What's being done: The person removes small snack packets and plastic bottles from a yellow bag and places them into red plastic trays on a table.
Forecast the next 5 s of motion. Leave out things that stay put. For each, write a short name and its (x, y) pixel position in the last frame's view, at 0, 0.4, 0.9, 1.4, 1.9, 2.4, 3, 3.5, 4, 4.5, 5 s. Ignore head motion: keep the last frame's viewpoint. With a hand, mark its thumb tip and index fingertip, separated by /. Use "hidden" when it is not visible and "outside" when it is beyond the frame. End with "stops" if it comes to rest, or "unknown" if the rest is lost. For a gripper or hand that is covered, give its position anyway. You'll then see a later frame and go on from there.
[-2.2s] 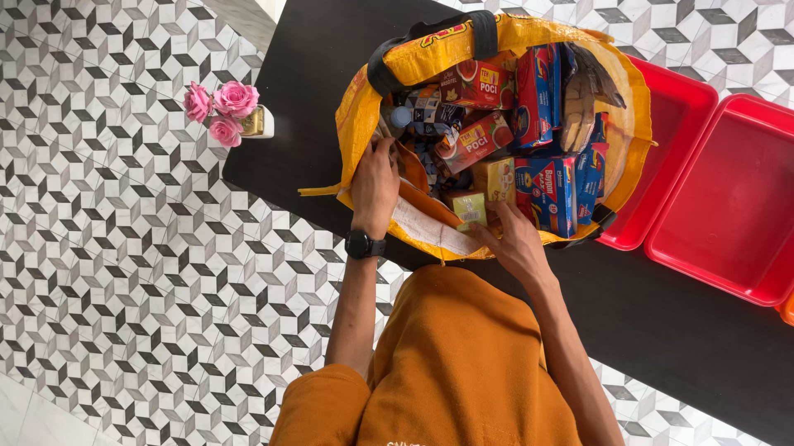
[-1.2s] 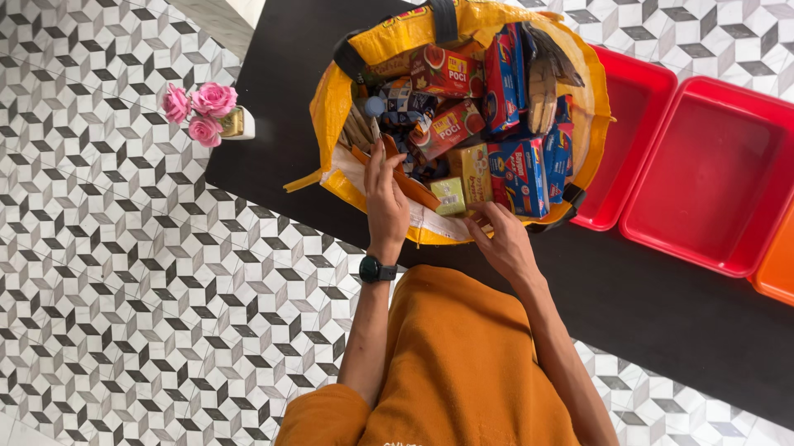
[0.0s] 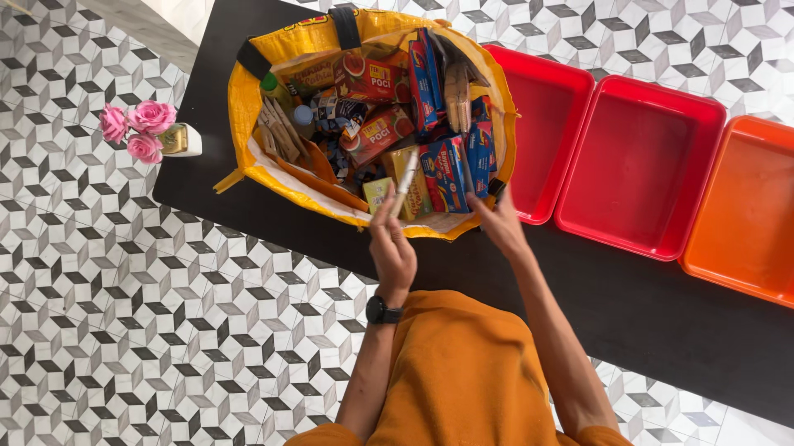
yellow woven shopping bag: (372, 124) (382, 123) (370, 128) (356, 123) (352, 121) (342, 122) stops
white and tan stick sachet: (403, 185) (387, 192) (357, 186) (316, 157) (321, 166) (452, 216) (551, 255) (559, 250) (557, 232) (559, 241) (548, 230)
left hand: (391, 217)/(391, 195) (378, 216)/(378, 197) (336, 201)/(340, 194) (299, 174)/(303, 167) (302, 183)/(308, 173) (411, 229)/(420, 214) (518, 240)/(525, 251) (540, 256)/(535, 262) (529, 243)/(540, 241) (539, 239)/(530, 238) (517, 212)/(523, 220)
right hand: (468, 195)/(490, 171) (465, 195)/(465, 193) (438, 204)/(441, 197) (395, 211)/(401, 201) (432, 206)/(446, 191) (503, 226)/(509, 216) (589, 246)/(578, 248) (592, 228)/(574, 234) (568, 227)/(557, 232) (563, 229)/(545, 234) (575, 234)/(568, 235)

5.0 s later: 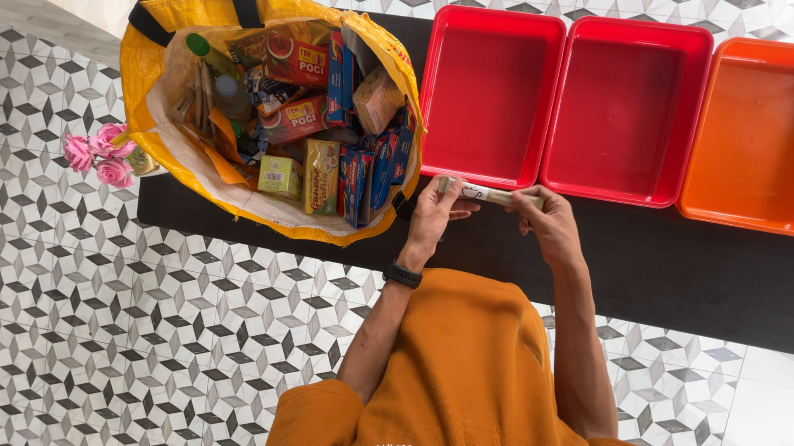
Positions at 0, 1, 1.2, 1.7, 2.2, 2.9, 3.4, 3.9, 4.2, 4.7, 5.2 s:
white and tan stick sachet: (486, 195) (504, 173) (501, 173) (491, 160) (481, 141) (476, 137) (474, 140) (462, 143) stops
left hand: (456, 181)/(465, 188) (439, 165)/(458, 171) (442, 164)/(454, 166) (446, 155)/(459, 158) (453, 147)/(442, 143) (474, 169)/(473, 143) (474, 172)/(471, 142) (486, 186)/(477, 160) (441, 202)/(451, 183) (208, 181)/(214, 166) (190, 132)/(156, 100)
right hand: (517, 194)/(512, 197) (544, 172)/(526, 180) (539, 171)/(521, 177) (540, 160)/(527, 165) (514, 141)/(505, 146) (486, 156)/(490, 138) (476, 168)/(481, 146) (481, 189)/(482, 160) (467, 180)/(467, 168) (301, 207)/(295, 199) (198, 178)/(198, 169)

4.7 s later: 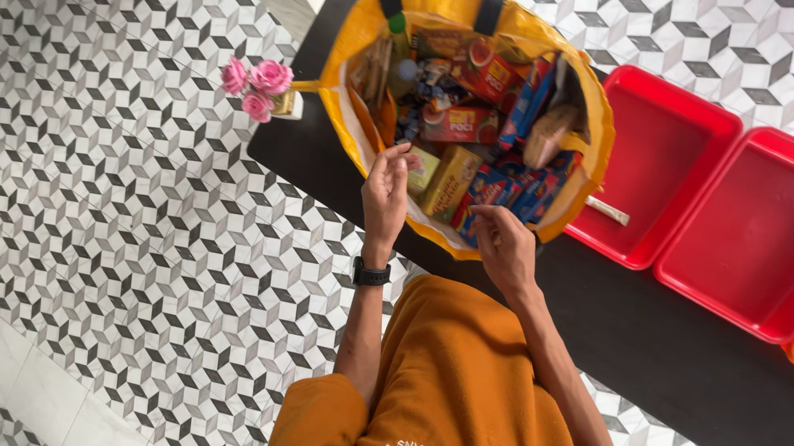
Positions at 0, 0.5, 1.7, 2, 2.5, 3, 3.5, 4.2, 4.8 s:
white and tan stick sachet: hidden hidden (423, 130) (454, 164) (514, 218) (586, 257) (612, 271) (614, 258) (626, 285)
left hand: (401, 159)/(408, 146) (376, 99)/(362, 59) (396, 161)/(398, 138) (415, 181)/(424, 182) (487, 229)/(491, 240) (576, 253)/(578, 281) (612, 286)/(594, 276) (592, 248)/(589, 250) (621, 284)/(616, 271)
right hand: (478, 217)/(475, 207) (384, 150)/(385, 141) (443, 150)/(432, 140) (435, 184)/(432, 179) (549, 196)/(534, 189) (638, 239)/(616, 229) (637, 263)/(618, 255) (679, 273)/(646, 264) (666, 284)/(642, 267)

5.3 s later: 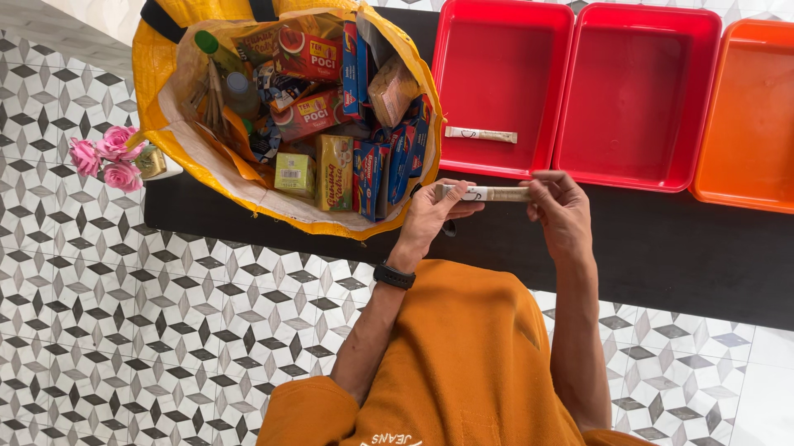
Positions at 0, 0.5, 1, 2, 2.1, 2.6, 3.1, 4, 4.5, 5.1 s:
white and tan stick sachet: (488, 193) (490, 188) (479, 180) (492, 179) (492, 178) (490, 182) (496, 172) (488, 117) (482, 126) (475, 122)
left hand: (461, 185)/(471, 189) (457, 186)/(468, 186) (440, 176)/(460, 181) (448, 166)/(463, 166) (446, 166)/(461, 167) (445, 168)/(455, 169) (460, 162)/(469, 163) (461, 134)/(445, 115) (462, 158)/(463, 130) (456, 157)/(458, 130)
right hand: (537, 182)/(534, 177) (505, 181)/(481, 175) (510, 175)/(490, 170) (549, 175)/(521, 174) (549, 175)/(520, 172) (538, 179)/(508, 176) (545, 171)/(519, 168) (525, 117)/(512, 122) (508, 122)/(516, 119) (491, 143)/(482, 130)

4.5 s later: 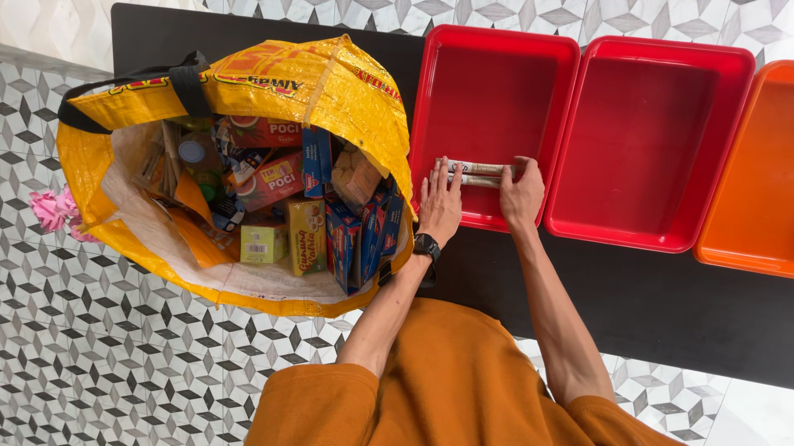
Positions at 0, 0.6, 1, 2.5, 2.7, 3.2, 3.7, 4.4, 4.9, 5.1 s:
white and tan stick sachet: (474, 181) (474, 181) (474, 181) (466, 182) (467, 183) (476, 198) stops
white and tan stick sachet: (476, 168) (468, 166) (466, 170) (468, 171) (467, 172) (480, 185) stops
left hand: (455, 195)/(457, 163) (448, 197)/(450, 167) (454, 200)/(450, 175) (459, 199)/(460, 168) (461, 199)/(456, 168) (475, 197)/(472, 165) (455, 294)/(456, 265) (289, 321)/(293, 295) (180, 309)/(174, 265) (171, 298)/(163, 255)
right hand: (507, 162)/(517, 157) (486, 186)/(476, 171) (488, 186)/(475, 170) (495, 190)/(473, 171) (495, 191)/(473, 173) (486, 198)/(481, 186) (461, 279)/(456, 268) (274, 324)/(260, 317) (142, 254)/(140, 239) (146, 224)/(157, 212)

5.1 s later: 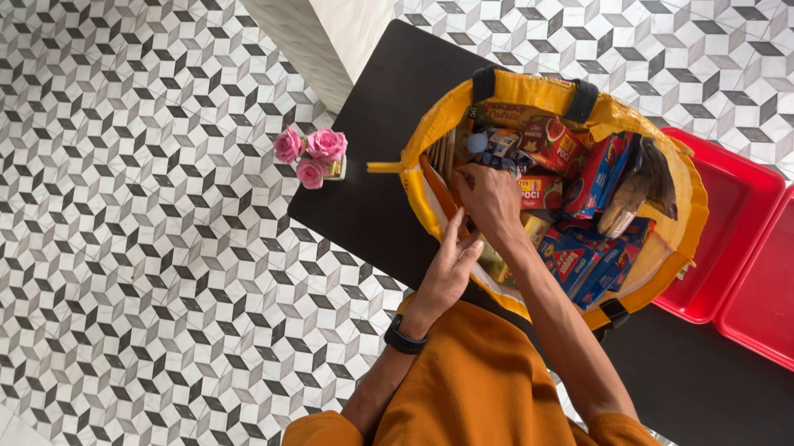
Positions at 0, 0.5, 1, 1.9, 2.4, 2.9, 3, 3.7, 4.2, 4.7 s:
white and tan stick sachet: hidden hidden (502, 219) (648, 303) (730, 347) (772, 356) (780, 355) (747, 329) (745, 313) (715, 282)
left hand: (479, 239)/(464, 204) (456, 222)/(452, 193) (483, 216)/(482, 193) (617, 290)/(605, 296) (699, 332)/(690, 333) (740, 336)/(741, 335) (738, 330)/(744, 324) (728, 318)/(729, 314) (728, 294)/(725, 292) (684, 257)/(684, 260)
right hand: (457, 176)/(461, 171) (453, 192)/(459, 185) (532, 257)/(533, 262) (672, 304)/(652, 297) (740, 347)/(722, 339) outside/(774, 347) outside/(776, 347) outside/(774, 336) outside/(773, 332) (767, 304)/(748, 299)

